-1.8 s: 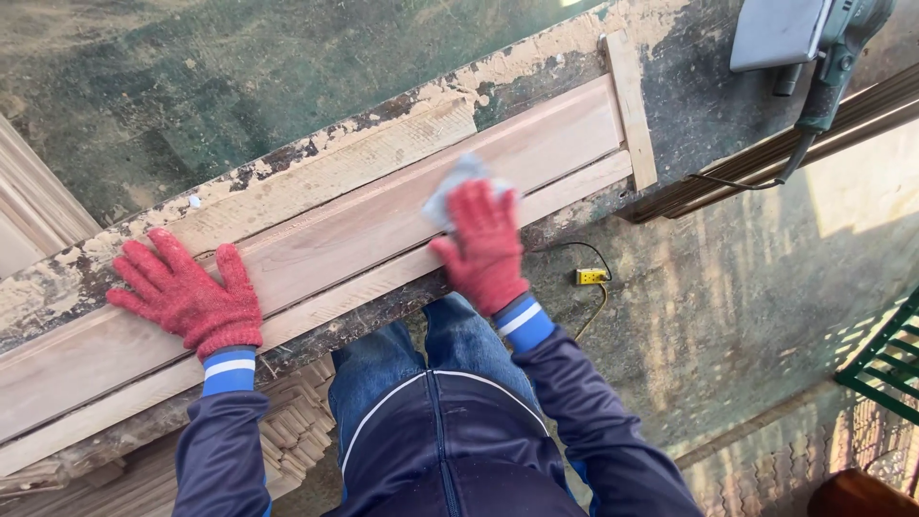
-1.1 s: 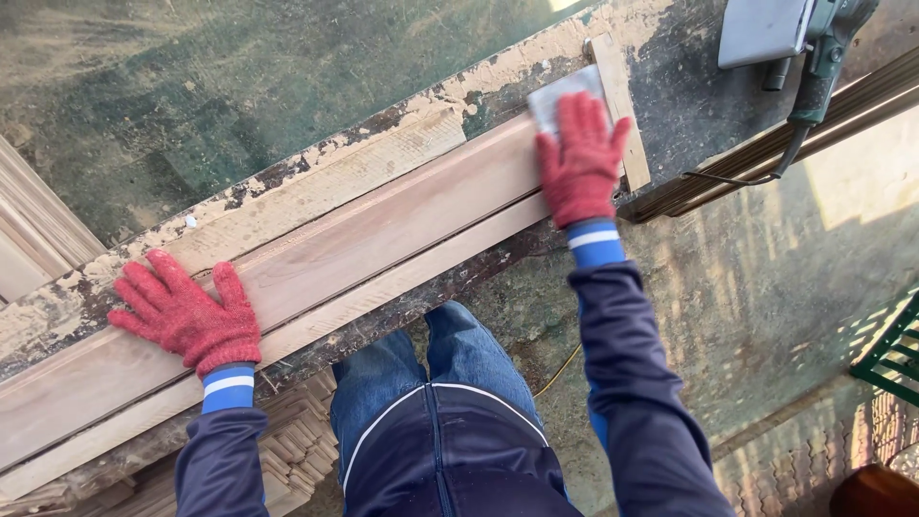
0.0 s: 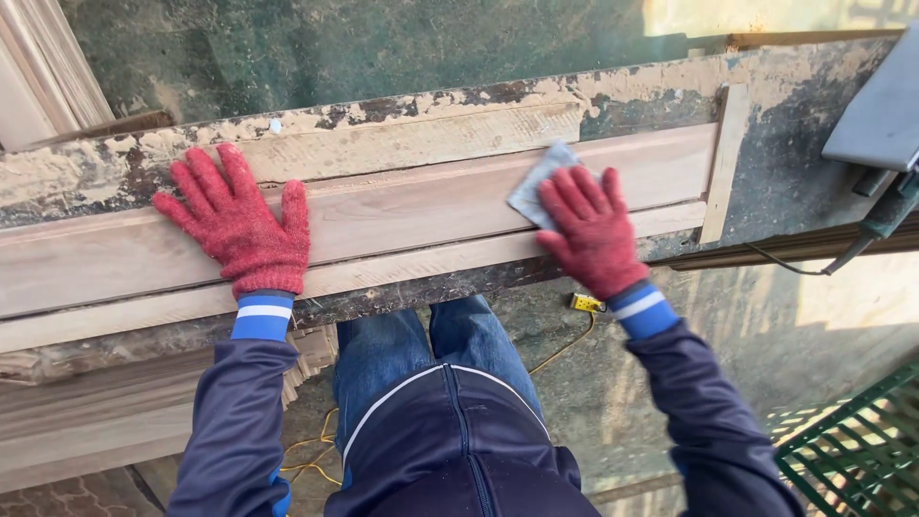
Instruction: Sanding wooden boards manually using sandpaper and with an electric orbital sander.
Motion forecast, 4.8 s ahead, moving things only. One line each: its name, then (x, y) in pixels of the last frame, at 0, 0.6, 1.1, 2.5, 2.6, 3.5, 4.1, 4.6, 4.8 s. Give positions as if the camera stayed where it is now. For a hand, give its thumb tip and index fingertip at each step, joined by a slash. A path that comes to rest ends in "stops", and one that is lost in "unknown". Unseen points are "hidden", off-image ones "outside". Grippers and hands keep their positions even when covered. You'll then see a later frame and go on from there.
grey-blue sandpaper piece: (546, 184) (424, 202) (348, 222) (382, 204) (455, 204) (332, 245) (396, 214) (469, 209) (341, 200)
left hand: (301, 182)/(225, 144) (301, 183)/(221, 147) (268, 192)/(190, 162) (261, 192)/(181, 166) (262, 194)/(181, 166) (257, 191)/(177, 170) (252, 192)/(174, 164) (254, 191)/(180, 163) (247, 186)/(177, 166)
right hand: (527, 234)/(531, 185) (444, 254)/(417, 204) (395, 271)/(357, 225) (419, 264)/(380, 208) (479, 259)/(444, 209) (380, 308)/(341, 251) (425, 280)/(395, 218) (483, 271)/(458, 213) (381, 275)/(347, 208)

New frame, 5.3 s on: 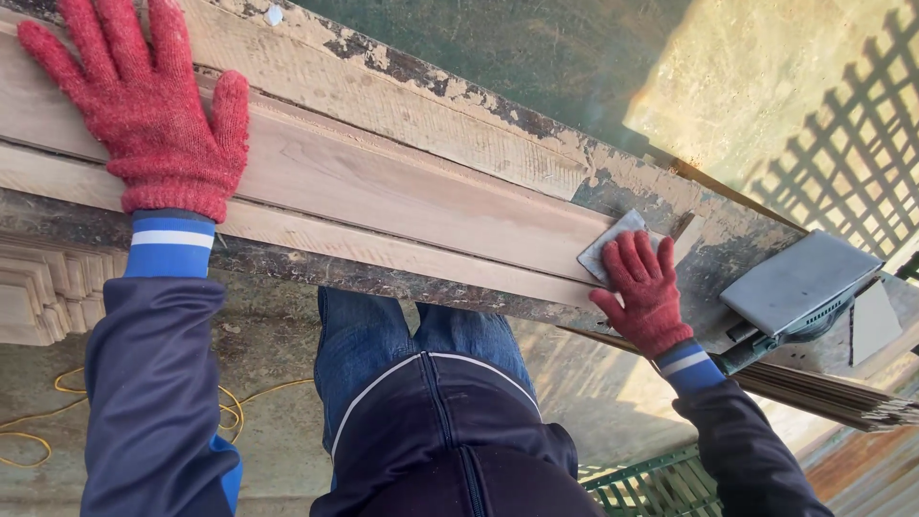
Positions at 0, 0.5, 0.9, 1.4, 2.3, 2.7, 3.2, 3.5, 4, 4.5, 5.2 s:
grey-blue sandpaper piece: (612, 246) (594, 245) (468, 217) (531, 245) (193, 98) (109, 75) (229, 119) (359, 131) (246, 116) (109, 103) outside
left hand: (246, 70)/outside (270, 66)/outside (277, 72)/outside (265, 78)/outside outside outside outside outside outside outside outside
right hand: (584, 294)/(600, 243) (565, 293)/(577, 244) (466, 285)/(467, 223) (508, 300)/(522, 242) (166, 189)/(193, 105) (105, 167)/(101, 71) (188, 206)/(215, 116) (333, 177)/(351, 127) (225, 165)/(256, 109) (77, 182)/(98, 104) outside

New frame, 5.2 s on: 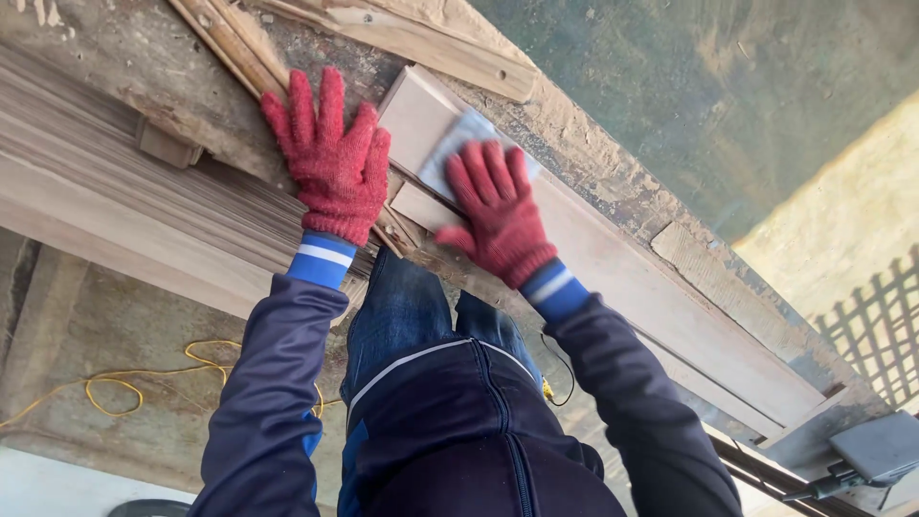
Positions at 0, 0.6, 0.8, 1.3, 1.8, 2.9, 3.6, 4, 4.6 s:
grey-blue sandpaper piece: (467, 148) (460, 172) (400, 101) (379, 91) (403, 125) (457, 158) (473, 155) (474, 115) (555, 208)
left hand: (388, 128)/(374, 110) (366, 142)/(362, 124) (362, 145)/(360, 123) (370, 147)/(364, 134) (358, 146)/(363, 135) (371, 134)/(367, 140) (364, 143)/(369, 132) (374, 138)/(378, 127) (371, 133)/(374, 132)
right hand: (434, 236)/(457, 160) (431, 272)/(451, 185) (378, 216)/(393, 123) (368, 207)/(380, 120) (386, 228)/(401, 146) (417, 233)/(437, 167) (423, 237)/(446, 161) (397, 202)/(426, 124) (469, 255)/(516, 199)

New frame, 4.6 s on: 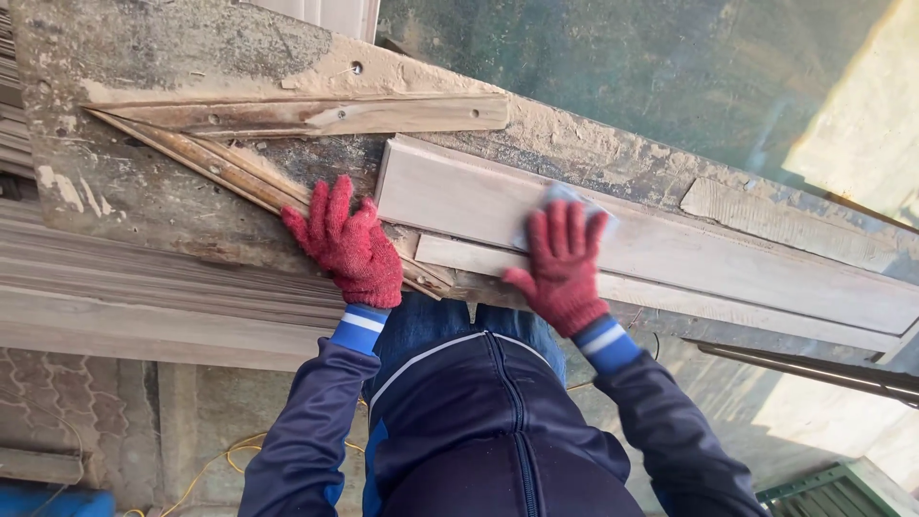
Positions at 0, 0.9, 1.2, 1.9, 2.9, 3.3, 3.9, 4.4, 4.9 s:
grey-blue sandpaper piece: (567, 213) (445, 186) (643, 251) (621, 244) (591, 224) (595, 220) (540, 201) (519, 202) (465, 189)
right hand: (497, 281)/(528, 212) (422, 274)/(410, 199) (609, 310)/(598, 255) (605, 313)/(596, 258) (568, 304)/(565, 244) (569, 298)/(568, 241) (533, 282)/(530, 229) (518, 292)/(505, 230) (450, 279)/(441, 215)

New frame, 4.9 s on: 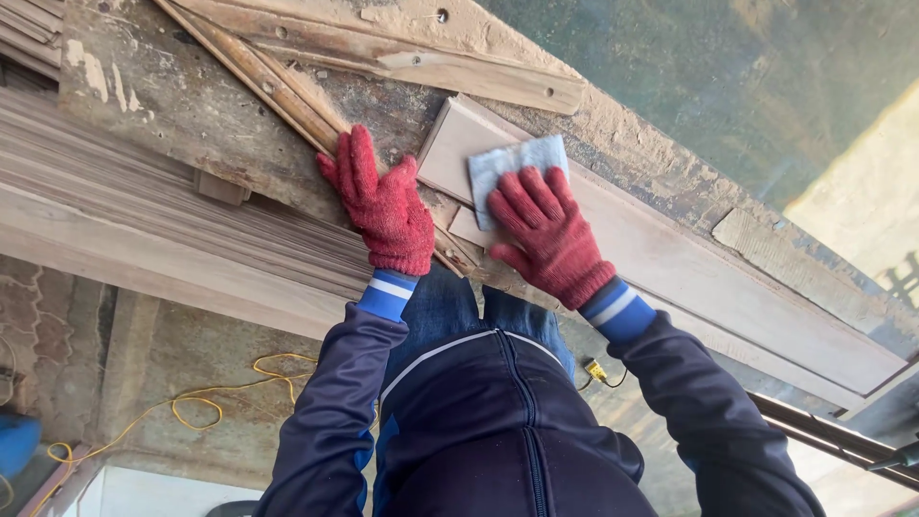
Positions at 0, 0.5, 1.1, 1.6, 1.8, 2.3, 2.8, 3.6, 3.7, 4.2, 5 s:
grey-blue sandpaper piece: (515, 171) (482, 154) (467, 139) (461, 129) (597, 205) (531, 137) (609, 222) (572, 188) (655, 234) (545, 167) (525, 156)
left hand: (412, 163)/(412, 153) (410, 162)/(402, 153) (410, 168)/(411, 176) (408, 171)/(414, 174) (412, 175)/(420, 175) (416, 176)/(422, 178) (419, 172)/(425, 165) (415, 170)/(421, 159) (417, 171)/(423, 161) (428, 176)/(426, 159) (423, 175)/(420, 162)
right hand: (485, 260)/(485, 195) (444, 238)/(445, 186) (434, 213)/(425, 180) (430, 209)/(425, 159) (528, 266)/(547, 209) (468, 228)/(483, 158) (532, 272)/(575, 225) (509, 257)/(529, 206) (583, 272)/(609, 234) (482, 238)/(500, 189) (502, 267)/(495, 196)

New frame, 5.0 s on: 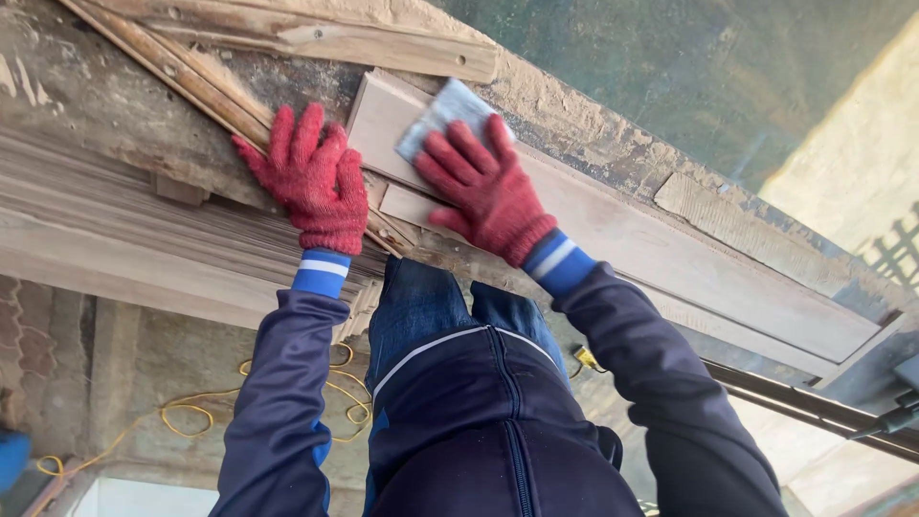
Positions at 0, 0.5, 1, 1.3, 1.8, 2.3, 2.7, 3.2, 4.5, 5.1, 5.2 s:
grey-blue sandpaper piece: (451, 119) (470, 125) (540, 225) (479, 216) (534, 252) (556, 247) (572, 243) (590, 239) (583, 273) (430, 232) (458, 241)
long pale wooden board: (617, 233) (617, 233) (617, 233) (617, 233) (617, 233) (617, 233) (617, 233) (617, 233) (641, 282) (619, 275) (617, 270)
left hand: (352, 145)/(347, 130) (345, 157)/(337, 146) (346, 157)/(338, 147) (349, 157)/(340, 144) (345, 161)/(338, 145) (347, 158)/(340, 144) (345, 157)/(338, 142) (347, 157)/(339, 128) (314, 185)/(293, 187) (384, 192)/(292, 144) (384, 191)/(297, 143)
right hand: (434, 235)/(427, 164) (450, 248)/(440, 190) (532, 287)/(527, 249) (468, 235)/(465, 177) (515, 271)/(520, 222) (445, 234)/(440, 178) (384, 199)/(373, 136) (568, 258)/(603, 214) (546, 314)/(593, 270) (450, 267)/(435, 244) (480, 275)/(465, 251)

